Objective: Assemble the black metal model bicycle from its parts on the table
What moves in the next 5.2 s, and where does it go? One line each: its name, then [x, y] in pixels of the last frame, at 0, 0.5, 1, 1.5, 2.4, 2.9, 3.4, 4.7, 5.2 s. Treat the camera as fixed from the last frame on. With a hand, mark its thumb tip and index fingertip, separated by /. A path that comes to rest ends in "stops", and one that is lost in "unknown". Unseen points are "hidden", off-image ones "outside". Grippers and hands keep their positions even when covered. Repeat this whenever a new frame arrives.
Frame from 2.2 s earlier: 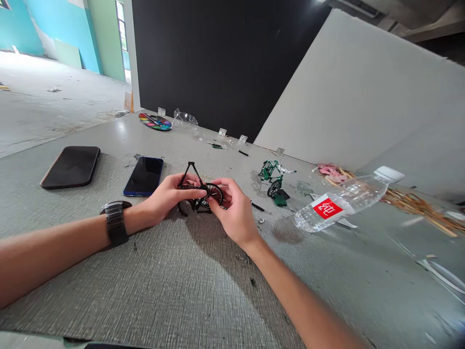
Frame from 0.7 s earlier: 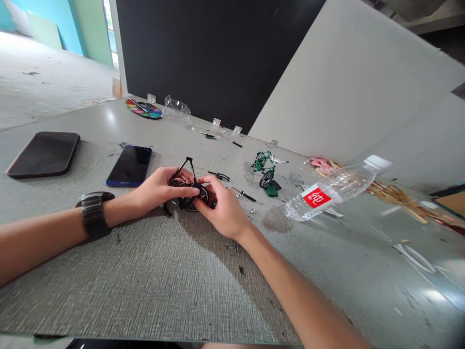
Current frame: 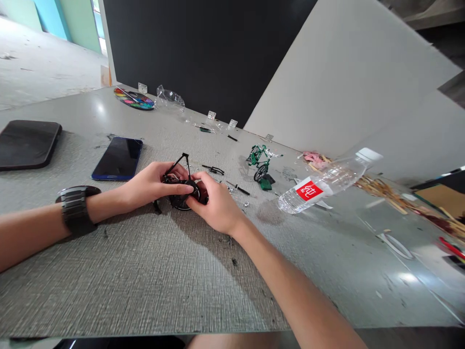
black spoked model wheel: [182, 197] [183, 200] [182, 203] [183, 204] stops
left hand: [193, 188]/[189, 183] [195, 191]/[190, 187] [195, 192]/[189, 188] [197, 194]/[189, 192] [196, 194]/[188, 190] [195, 197]/[188, 192] stops
right hand: [187, 197]/[186, 183] [187, 201]/[187, 187] [188, 203]/[191, 194] [187, 205]/[191, 197] stops

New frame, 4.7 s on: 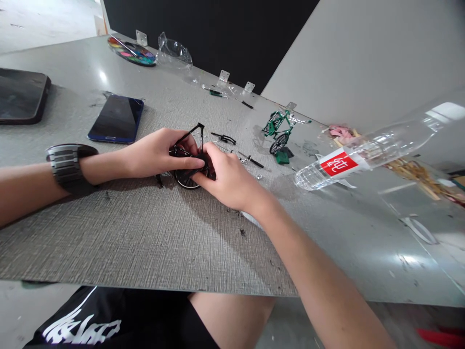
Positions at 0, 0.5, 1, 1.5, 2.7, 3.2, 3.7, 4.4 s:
black model bicycle frame: [192, 150] [191, 151] [192, 152] [192, 153] [191, 148] [187, 141] [186, 140] [183, 134]
black spoked model wheel: [189, 174] [188, 174] [189, 176] [189, 176] [190, 171] [189, 164] [188, 165] [191, 156]
black spoked model wheel: hidden hidden hidden hidden [224, 165] [224, 165] [224, 165] [236, 166]
left hand: [203, 164]/[194, 158] [203, 165]/[194, 159] [204, 165]/[195, 159] [203, 165]/[195, 159] [201, 159]/[194, 156] [201, 154]/[193, 152] [201, 151]/[192, 151] [200, 141]/[190, 144]
right hand: [195, 173]/[199, 166] [193, 173]/[197, 165] [193, 178]/[197, 167] [192, 179]/[197, 168] [206, 168]/[201, 156] unknown

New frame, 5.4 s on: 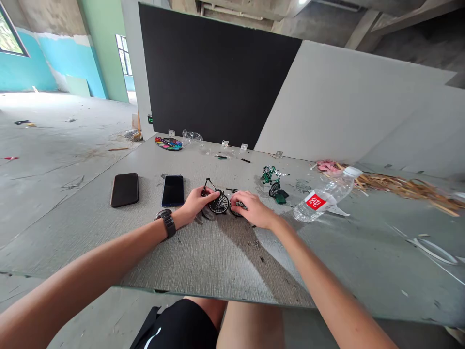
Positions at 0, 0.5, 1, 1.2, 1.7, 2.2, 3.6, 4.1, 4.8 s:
right hand: [232, 205]/[232, 208] [227, 180]/[224, 185] [214, 202]/[219, 188] [217, 201]/[219, 188] [213, 205]/[218, 186] [223, 194]/[225, 183] [222, 193]/[227, 192] [219, 199]/[216, 197] [223, 197]/[220, 194]

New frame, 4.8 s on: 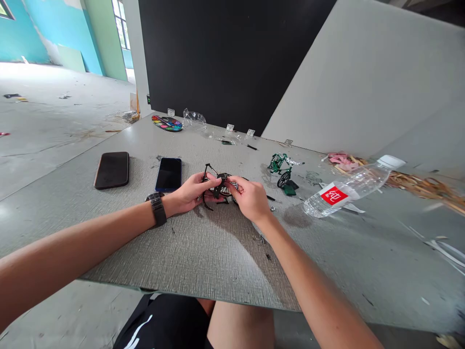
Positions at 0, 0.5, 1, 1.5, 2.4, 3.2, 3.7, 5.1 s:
right hand: [226, 184]/[224, 181] [225, 185]/[223, 185] [226, 187]/[225, 187] [228, 188]/[224, 188] [228, 192]/[223, 189] [223, 187]/[226, 196] [229, 181]/[229, 187] [224, 188]/[220, 187]

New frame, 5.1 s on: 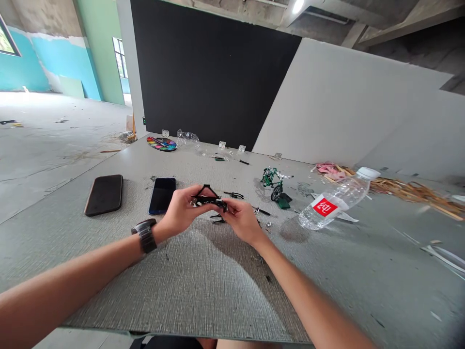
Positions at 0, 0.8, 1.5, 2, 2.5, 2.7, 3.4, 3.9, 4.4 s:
black spoked model wheel: [220, 204] [221, 203] [213, 203] [214, 205] [212, 209] stops
left hand: [217, 205]/[215, 197] [219, 205]/[218, 195] [209, 193]/[209, 194] [213, 198]/[210, 195] stops
right hand: [217, 207]/[213, 206] [218, 207]/[217, 209] [215, 203]/[215, 204] [215, 204]/[216, 206] [213, 207]/[215, 212] [213, 208]/[217, 214] [211, 209]/[220, 217] [212, 205]/[221, 215] [213, 204]/[215, 210]

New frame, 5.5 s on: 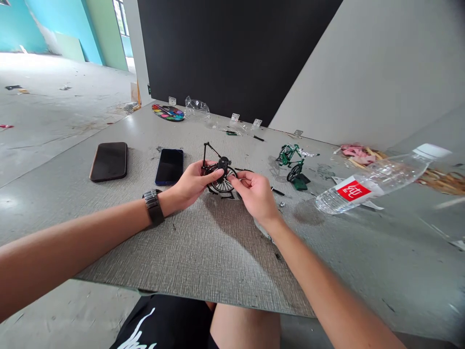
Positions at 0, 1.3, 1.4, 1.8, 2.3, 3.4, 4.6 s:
right hand: [228, 176]/[230, 184] [226, 179]/[229, 186] [226, 179]/[229, 187] [227, 178]/[229, 184] [263, 166]/[267, 178] [244, 175]/[240, 178] [230, 178]/[228, 179]

